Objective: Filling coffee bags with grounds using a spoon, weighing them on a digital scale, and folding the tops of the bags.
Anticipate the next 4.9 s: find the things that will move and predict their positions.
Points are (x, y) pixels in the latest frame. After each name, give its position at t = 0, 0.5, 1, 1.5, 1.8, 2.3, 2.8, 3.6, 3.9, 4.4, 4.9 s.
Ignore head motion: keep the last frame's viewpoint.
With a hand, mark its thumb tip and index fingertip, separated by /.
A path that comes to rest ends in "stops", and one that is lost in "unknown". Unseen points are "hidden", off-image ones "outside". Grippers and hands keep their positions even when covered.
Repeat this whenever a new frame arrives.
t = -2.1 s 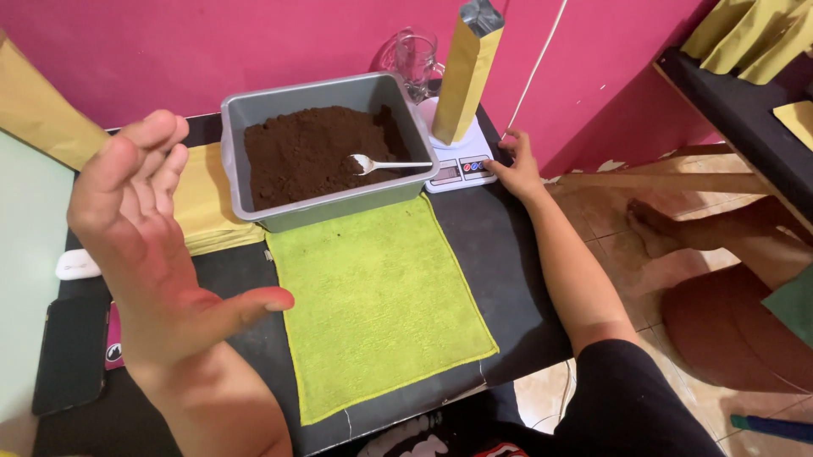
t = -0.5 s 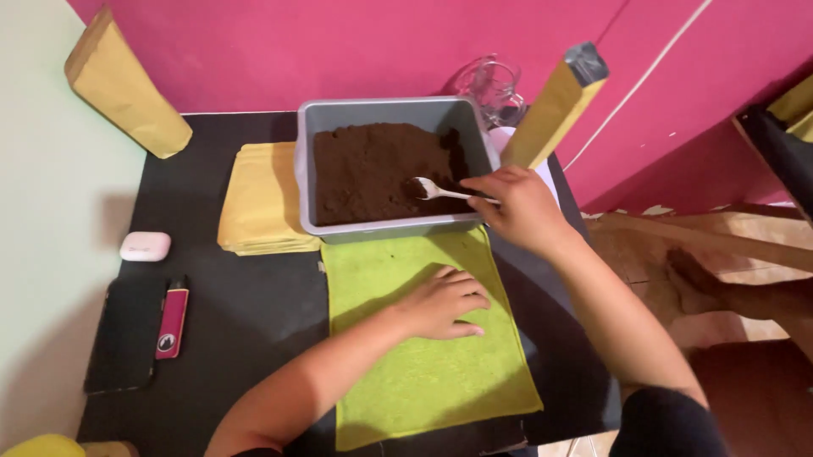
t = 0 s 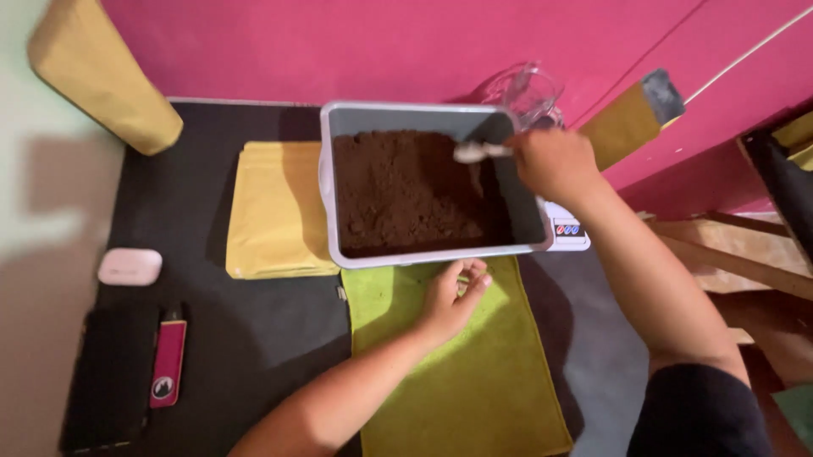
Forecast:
white plastic spoon: (490, 151) (453, 148) (417, 151) (382, 151) (428, 131) (430, 165) (475, 157) hidden hidden (439, 206) (348, 197)
right hand: (516, 157)/(509, 157) (486, 148)/(482, 150) (433, 151)/(427, 148) (399, 147)/(390, 145) (458, 128)/(455, 124) (437, 161)/(432, 162) (506, 151)/(508, 154) (521, 221)/(535, 218) (506, 224)/(501, 221) (468, 203)/(472, 186) (422, 175)/(423, 182)

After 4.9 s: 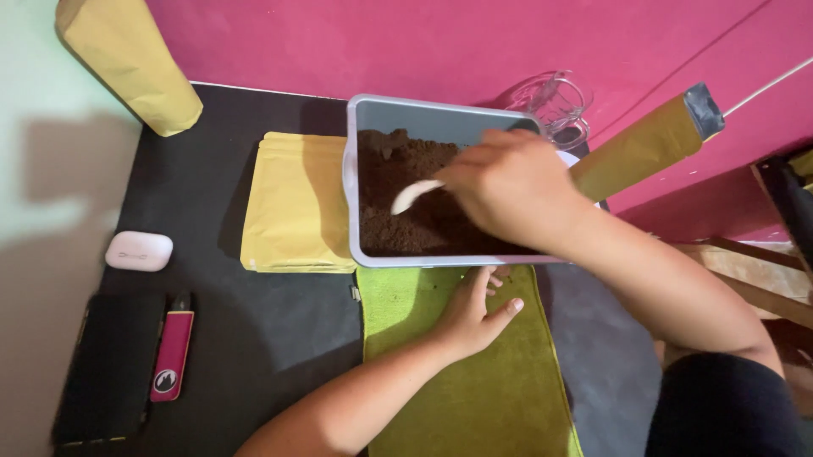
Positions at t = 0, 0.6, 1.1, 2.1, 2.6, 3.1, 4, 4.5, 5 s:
white plastic spoon: (423, 188) (374, 235) (382, 220) (401, 161) (405, 153) (386, 157) (444, 144) (442, 164) (415, 169)
left hand: (518, 304)/(502, 271) (518, 303)/(502, 272) (517, 304)/(501, 273) (516, 302)/(503, 273) (517, 305)/(505, 276) (468, 313)/(480, 303) (397, 294)/(395, 256) stops
right hand: (453, 178)/(454, 185) (389, 214)/(403, 224) (397, 189)/(399, 200) (424, 144)/(414, 159) (424, 138)/(425, 152) (402, 146)/(404, 148) (465, 134)/(458, 134) (459, 147)/(457, 159) (431, 150)/(429, 165)

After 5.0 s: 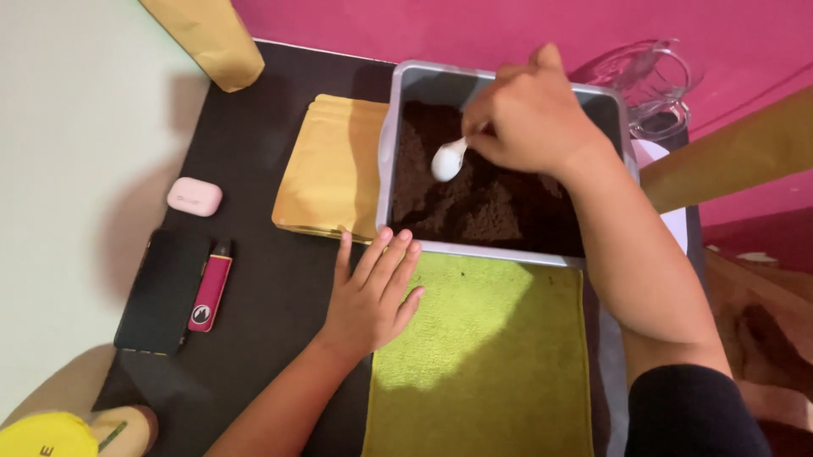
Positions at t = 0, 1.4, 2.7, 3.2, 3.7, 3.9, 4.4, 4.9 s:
white plastic spoon: (457, 150) (449, 171) (461, 155) (453, 172) (447, 102) (461, 109) (497, 125) (522, 139)
right hand: (478, 131)/(473, 147) (461, 167)/(459, 160) (488, 139)/(488, 146) (455, 150)/(468, 146) (477, 101)/(483, 110) (467, 116)/(468, 130) (520, 109)/(515, 130) (544, 116)/(541, 132)

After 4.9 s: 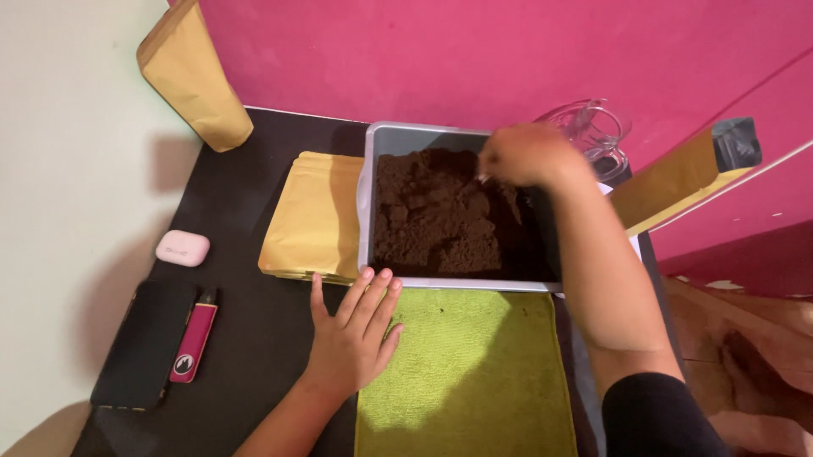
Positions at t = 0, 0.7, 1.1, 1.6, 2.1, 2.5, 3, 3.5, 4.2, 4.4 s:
white plastic spoon: (484, 178) (526, 167) (496, 180) (471, 172) (491, 176) (507, 179) (501, 169) (477, 205) (476, 162) (503, 181)
right hand: (501, 158)/(500, 171) (542, 148)/(547, 145) (507, 167)/(504, 182) (483, 154)/(481, 167) (480, 165)/(474, 177) (527, 169)/(517, 181) (510, 154)/(514, 167) (482, 196)/(478, 204) (500, 154)/(485, 160) (508, 163)/(515, 175)

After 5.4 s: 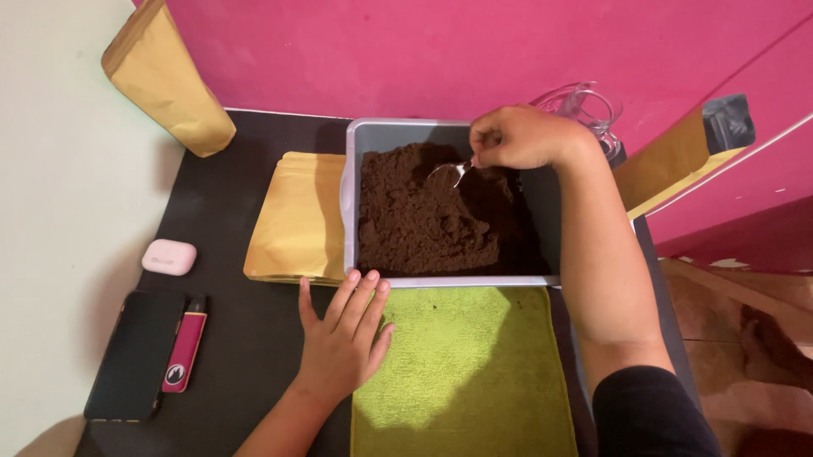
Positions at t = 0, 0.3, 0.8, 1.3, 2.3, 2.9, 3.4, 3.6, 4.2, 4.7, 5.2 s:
white plastic spoon: (464, 168) (483, 142) (482, 164) (420, 160) (470, 175) (503, 207) (530, 233) (506, 227) (415, 201) (385, 194) (397, 187)
right hand: (482, 161)/(485, 160) (511, 133)/(487, 139) (500, 145)/(485, 155) (431, 155)/(419, 159) (485, 153)/(490, 164) (493, 188)/(494, 189) (531, 212)/(536, 215) (510, 243)/(499, 231) (438, 202)/(438, 196) (406, 181)/(424, 201) (423, 181)/(424, 192)

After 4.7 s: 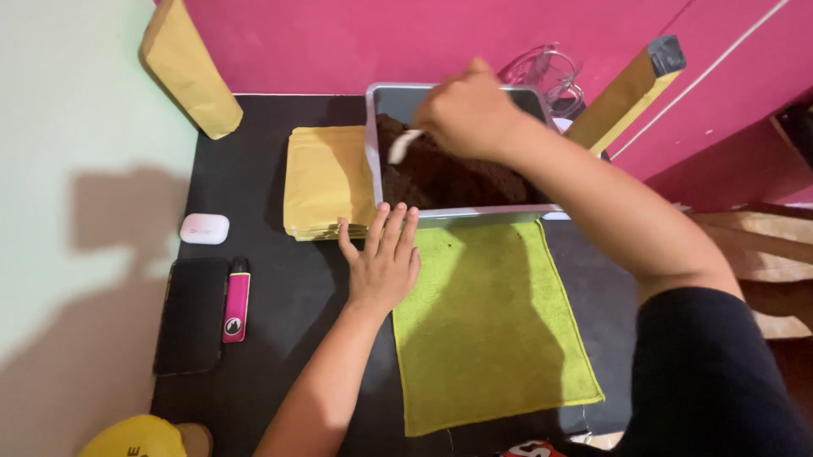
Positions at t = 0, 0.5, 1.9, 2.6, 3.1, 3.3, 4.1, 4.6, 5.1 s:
white plastic spoon: (408, 138) (413, 135) (401, 100) (396, 113) (418, 131) (425, 132) (407, 131) (399, 123) (407, 166)
left hand: (414, 244)/(416, 211) (412, 245)/(411, 212) (416, 248)/(411, 219) (418, 249)/(412, 218) (418, 253)/(409, 219) (417, 253)/(409, 219) (393, 247)/(384, 215) (263, 241)/(189, 226) (449, 276)/(435, 227)
right hand: (425, 125)/(441, 141) (435, 127)/(436, 138) (418, 113)/(414, 108) (418, 111)/(406, 117) (424, 120)/(435, 126) (442, 122)/(452, 134) (422, 118)/(416, 124) (416, 119)/(412, 100) (414, 154)/(419, 149)

